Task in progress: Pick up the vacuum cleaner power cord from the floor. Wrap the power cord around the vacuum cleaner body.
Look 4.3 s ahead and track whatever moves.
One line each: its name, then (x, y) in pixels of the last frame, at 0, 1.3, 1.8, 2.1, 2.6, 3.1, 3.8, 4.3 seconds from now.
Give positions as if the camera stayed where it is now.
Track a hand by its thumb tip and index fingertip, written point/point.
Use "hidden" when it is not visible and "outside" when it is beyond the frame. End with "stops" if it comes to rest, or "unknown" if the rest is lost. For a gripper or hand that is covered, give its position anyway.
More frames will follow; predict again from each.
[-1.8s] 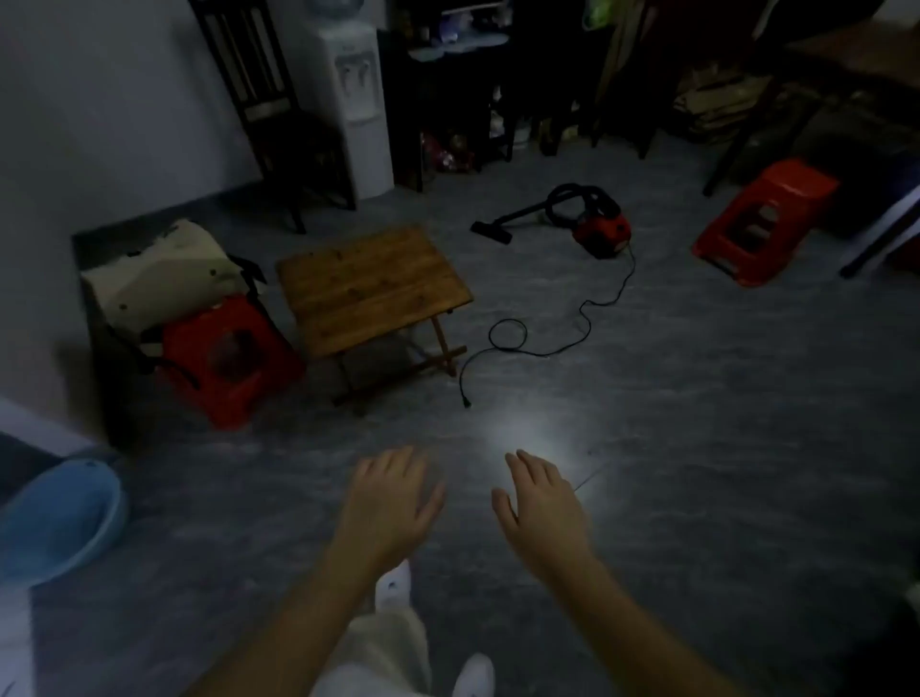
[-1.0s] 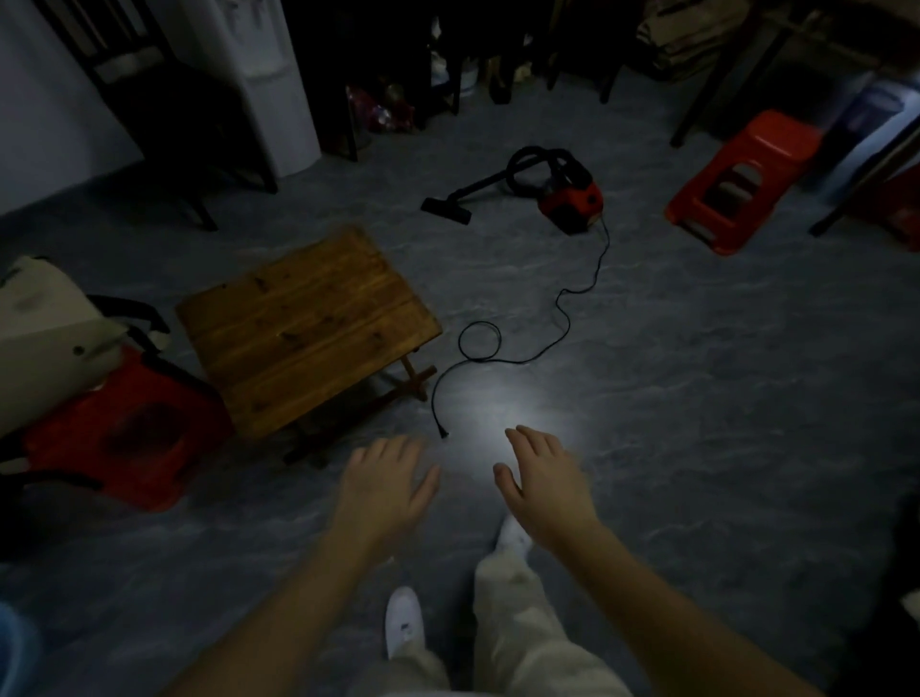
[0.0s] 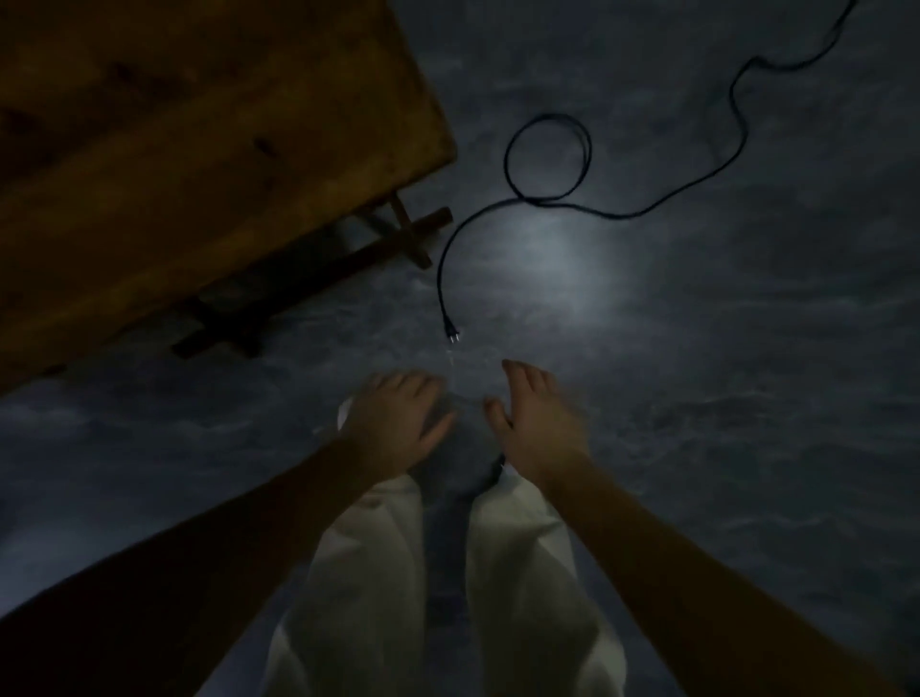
black vacuum power cord: (575, 207) (568, 205) outside outside outside outside outside outside
left hand: (446, 414)/(431, 395) (469, 357)/(468, 350) outside unknown
right hand: (488, 396)/(507, 360) (515, 360)/(522, 330) outside unknown

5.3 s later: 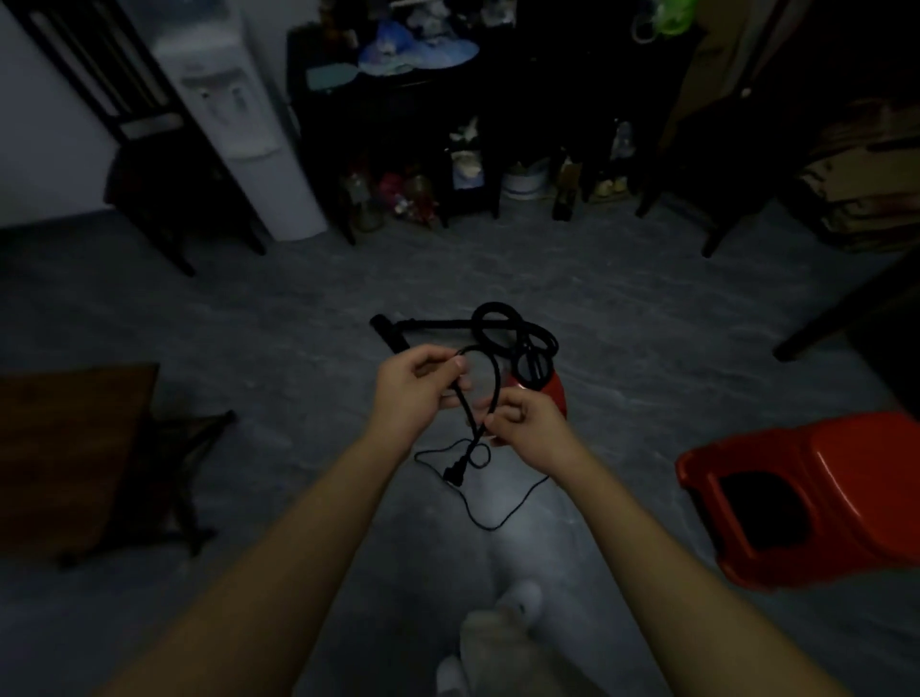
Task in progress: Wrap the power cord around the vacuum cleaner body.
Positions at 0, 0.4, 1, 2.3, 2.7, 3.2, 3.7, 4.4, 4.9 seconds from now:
black vacuum power cord: (476, 443) (498, 556) (651, 534) (585, 496) (587, 483) (584, 469) (582, 463) (579, 464) (585, 448)
left hand: (458, 363)/(460, 365) (436, 470)/(439, 468) (591, 493)/(579, 482) (566, 460)/(561, 451) (573, 450)/(572, 442) (542, 432)/(542, 426) (545, 428)/(547, 424) (564, 437)/(566, 438) (546, 425)/(552, 428)
right hand: (490, 419)/(478, 409) (496, 530)/(489, 525) (636, 505)/(650, 525) (575, 456)/(574, 455) (585, 443)/(584, 441) (583, 428)/(581, 429) (585, 423)/(580, 424) (582, 432)/(580, 430) (583, 424)/(581, 426)

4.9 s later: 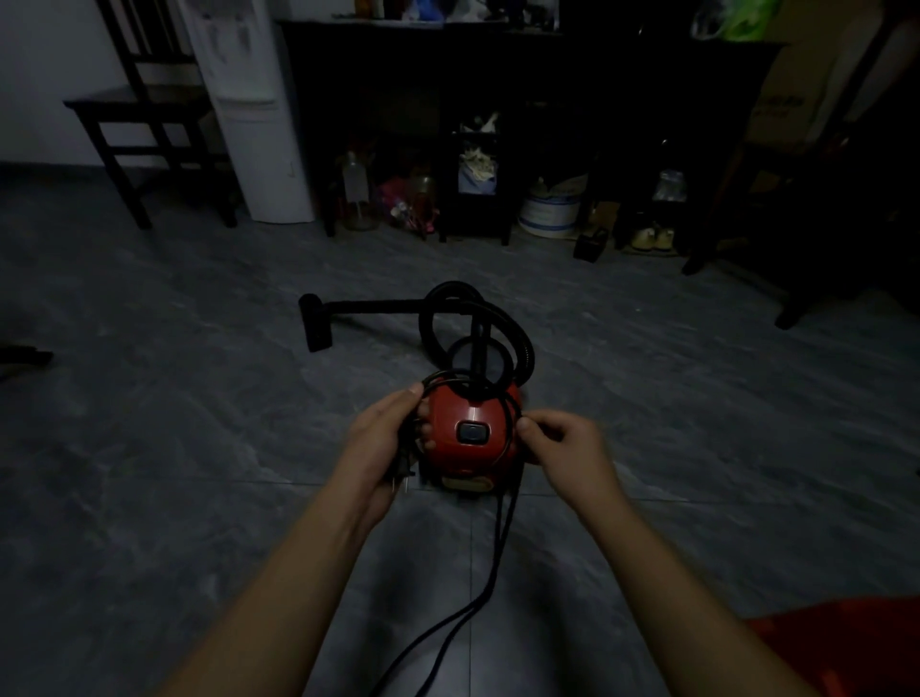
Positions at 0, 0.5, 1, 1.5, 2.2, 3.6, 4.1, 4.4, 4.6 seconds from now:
black vacuum power cord: (509, 474) (511, 475) (501, 510) (502, 504) (466, 463) (460, 531) (480, 492) (473, 483) (470, 487)
left hand: (423, 386)/(434, 396) (417, 392)/(432, 405) (466, 438)/(475, 428) (471, 430)/(474, 417) (411, 394)/(418, 388) (444, 435)/(450, 424) (420, 404)/(429, 398) (419, 397)/(419, 386) (417, 402)/(424, 396)
right hand: (520, 421)/(509, 418) (513, 427)/(507, 417) (527, 442)/(521, 436) (538, 422)/(533, 417) (490, 386)/(490, 375) (525, 483)/(524, 475) (508, 481)/(509, 477) (513, 477)/(506, 485) (505, 480)/(494, 492)

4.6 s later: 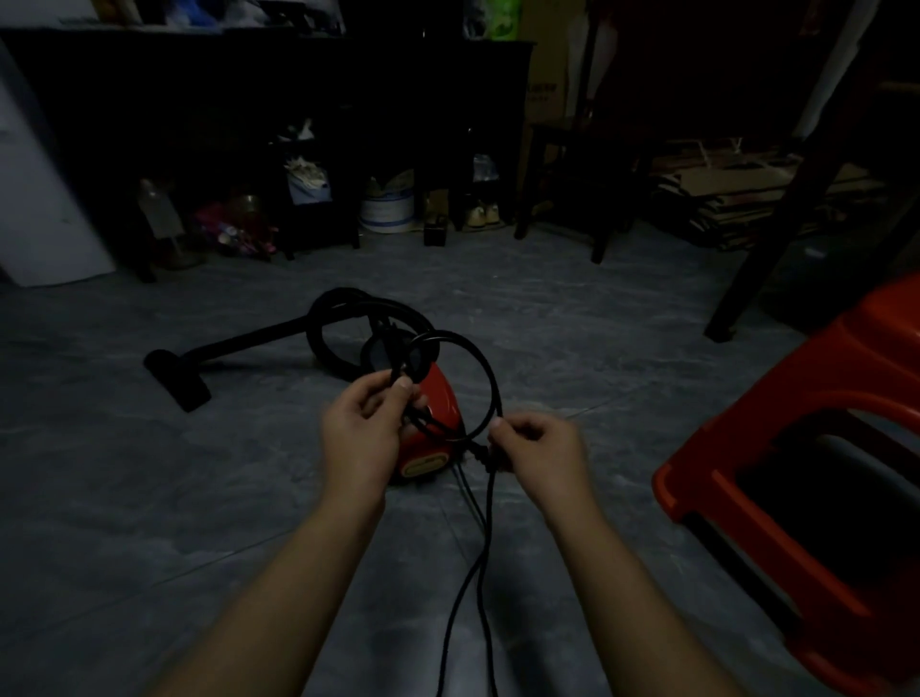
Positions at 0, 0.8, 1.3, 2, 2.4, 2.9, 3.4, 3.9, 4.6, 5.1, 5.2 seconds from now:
black vacuum power cord: (471, 435) (441, 413) (444, 424) (462, 459) (459, 526) (457, 558) (445, 522) (458, 504) (463, 526) stops
left hand: (401, 380)/(402, 375) (362, 395)/(371, 392) (382, 402)/(387, 399) (436, 460)/(429, 463) (427, 438)/(409, 399) (440, 467)/(423, 435) (414, 437)/(404, 419) (415, 441)/(404, 430) (432, 455)/(436, 447) (429, 462)/(439, 449) (426, 468)/(436, 463)
right hand: (493, 420)/(489, 433) (461, 434)/(462, 454) (469, 417)/(451, 429) (481, 407)/(485, 397) (473, 434)/(469, 426) (447, 453)/(442, 452) (460, 434)/(450, 436) (467, 430)/(462, 422) (461, 434)/(453, 428) (462, 438)/(455, 429) (457, 443)/(450, 434)

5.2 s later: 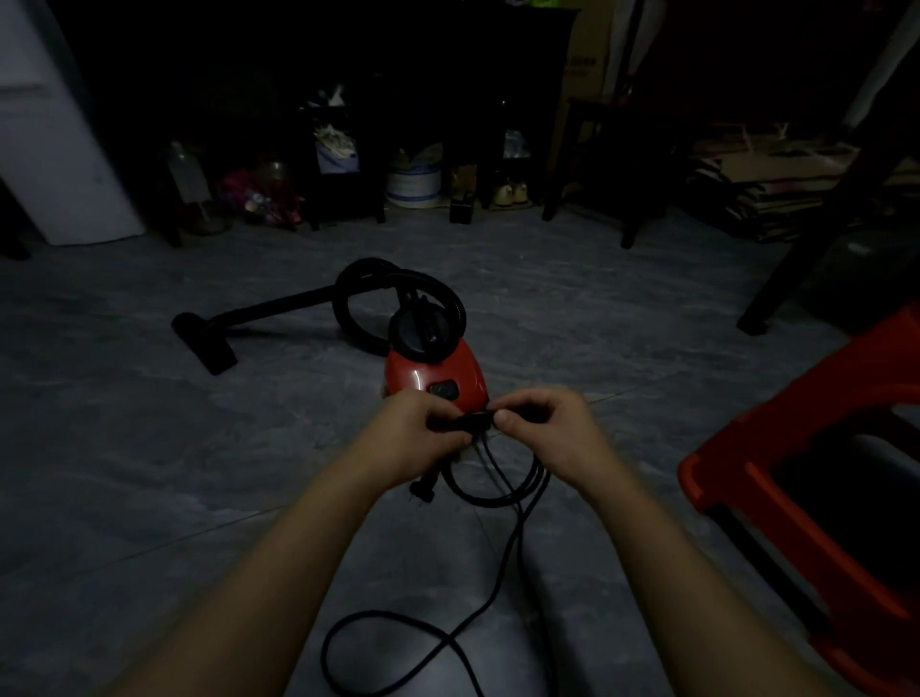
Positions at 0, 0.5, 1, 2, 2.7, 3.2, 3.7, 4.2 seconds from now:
black vacuum power cord: (497, 502) (490, 468) (496, 447) (491, 484) (484, 463) (492, 489) (485, 496) (487, 446)
left hand: (465, 437)/(475, 433) (450, 396)/(457, 388) (443, 380)/(443, 370) (453, 409)/(449, 396) (442, 386)/(442, 377) (458, 409)/(455, 394) (454, 412)/(467, 391) (421, 371)/(426, 353)
right hand: (497, 414)/(489, 405) (505, 388)/(499, 379) (520, 383)/(506, 392) (498, 410)/(498, 400) (507, 404)/(499, 407) (508, 408)/(505, 404) (494, 403)/(489, 405) (500, 386)/(493, 394)

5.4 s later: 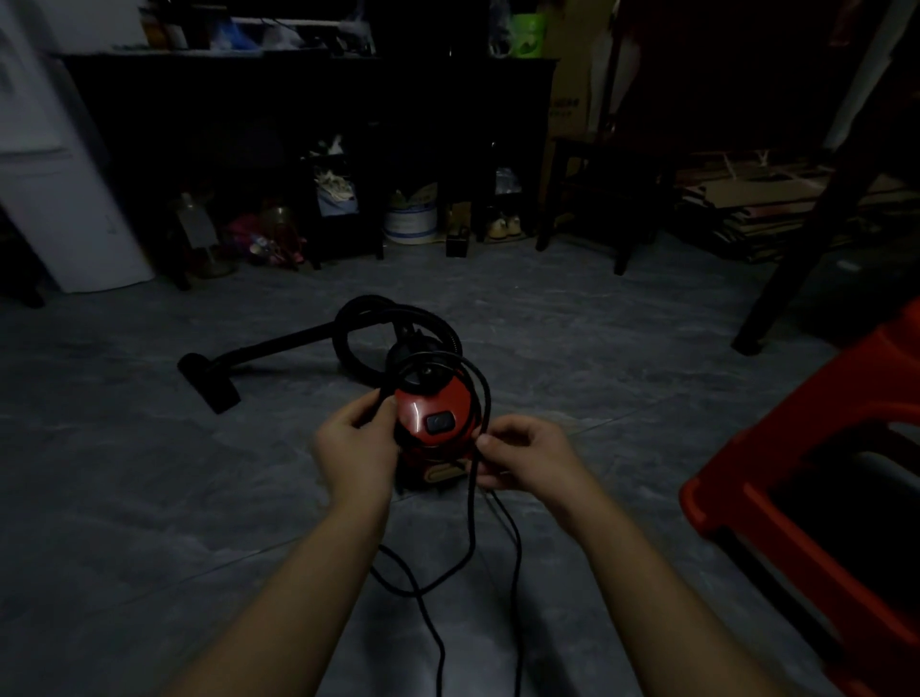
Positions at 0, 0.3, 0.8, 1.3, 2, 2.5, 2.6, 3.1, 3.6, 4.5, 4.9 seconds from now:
black vacuum power cord: (469, 454) (469, 452) (470, 438) (473, 443) (483, 458) (464, 475) (464, 474) (462, 450) (457, 469) (458, 490) (463, 489)
left hand: (394, 399)/(389, 390) (404, 406)/(399, 401) (411, 402)/(408, 392) (434, 425)/(436, 422) (454, 416)/(446, 411) (473, 419)/(453, 413) (459, 412)/(446, 410) (445, 410)/(450, 401) (428, 413)/(447, 394) (415, 417)/(438, 419) (439, 414)/(445, 405)
right hand: (479, 442)/(477, 441) (483, 441)/(482, 418) (483, 422)/(492, 455) (504, 421)/(488, 411) (504, 423)/(490, 411) (466, 443)/(451, 428) (463, 443)/(455, 419) (494, 426)/(489, 416) (500, 428)/(494, 418) (497, 429)/(486, 427) (508, 423)/(495, 425)

